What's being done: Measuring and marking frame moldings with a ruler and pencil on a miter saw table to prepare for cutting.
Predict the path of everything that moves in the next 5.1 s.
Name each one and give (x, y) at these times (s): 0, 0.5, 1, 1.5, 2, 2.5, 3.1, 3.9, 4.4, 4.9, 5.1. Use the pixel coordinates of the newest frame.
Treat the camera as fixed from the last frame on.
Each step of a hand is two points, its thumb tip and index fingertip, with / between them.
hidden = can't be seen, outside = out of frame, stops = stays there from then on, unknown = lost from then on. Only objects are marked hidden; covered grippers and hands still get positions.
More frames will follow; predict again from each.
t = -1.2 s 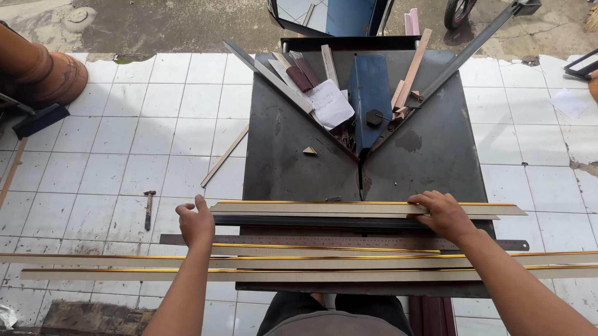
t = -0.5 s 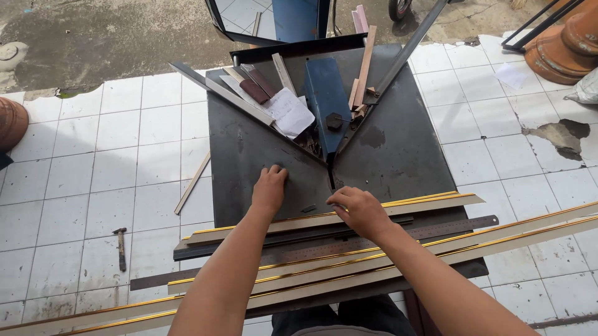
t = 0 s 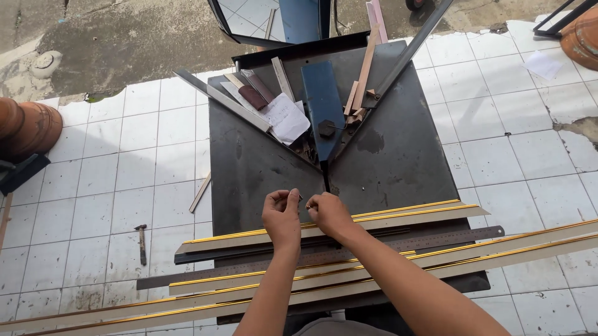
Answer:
beige molding with gold trim and black side: (306, 239) hidden hidden hidden (301, 245) (302, 246) (273, 224) (261, 183) (270, 149) (252, 131) (252, 131)
small dark molding offcut: (404, 190) (476, 169) hidden hidden hidden hidden hidden hidden hidden hidden hidden
left hand: (296, 191)/(291, 194) (480, 151)/(475, 148) (464, 144)/(465, 136) (439, 133)/(450, 170) (320, 254)/(317, 252) (284, 266)/(290, 253) (259, 240)/(265, 229) (253, 194)/(255, 173) (313, 177)/(289, 162) (296, 158)/(270, 140) (296, 159)/(269, 140)
right hand: (310, 210)/(310, 205) (493, 154)/(485, 153) (444, 107)/(430, 117) (480, 121)/(467, 119) (377, 243)/(370, 236) (382, 251)/(368, 242) (371, 233)/(371, 223) (348, 211)/(344, 196) (363, 169)/(366, 164) (365, 167)/(364, 155) (365, 167)/(364, 154)

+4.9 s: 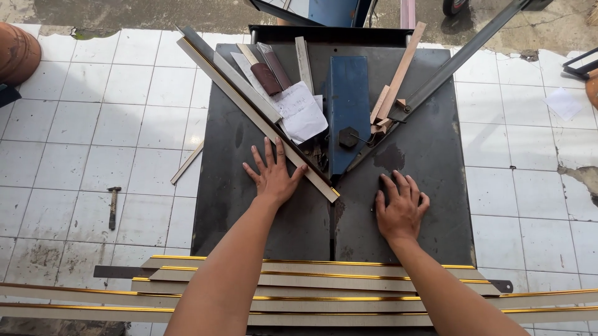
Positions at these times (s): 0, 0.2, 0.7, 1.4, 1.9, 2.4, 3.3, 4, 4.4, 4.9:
beige molding with gold trim and black side: (258, 119) (258, 119) (259, 112) (260, 101) (258, 112) (257, 113) (259, 109) (260, 111) (261, 116) (261, 116)
small beige and gold corner offcut: hidden hidden hidden (343, 181) (343, 181) (343, 181) (343, 181) (343, 181) (343, 181) (357, 207)
right hand: (381, 192)/(383, 178) (382, 192)/(384, 178) (382, 193)/(384, 178) (382, 172)/(384, 157) (383, 185)/(384, 170) (383, 187)/(385, 172) (384, 181)/(387, 166) (375, 190)/(377, 178) (352, 196)/(356, 194) (342, 206)/(346, 204)

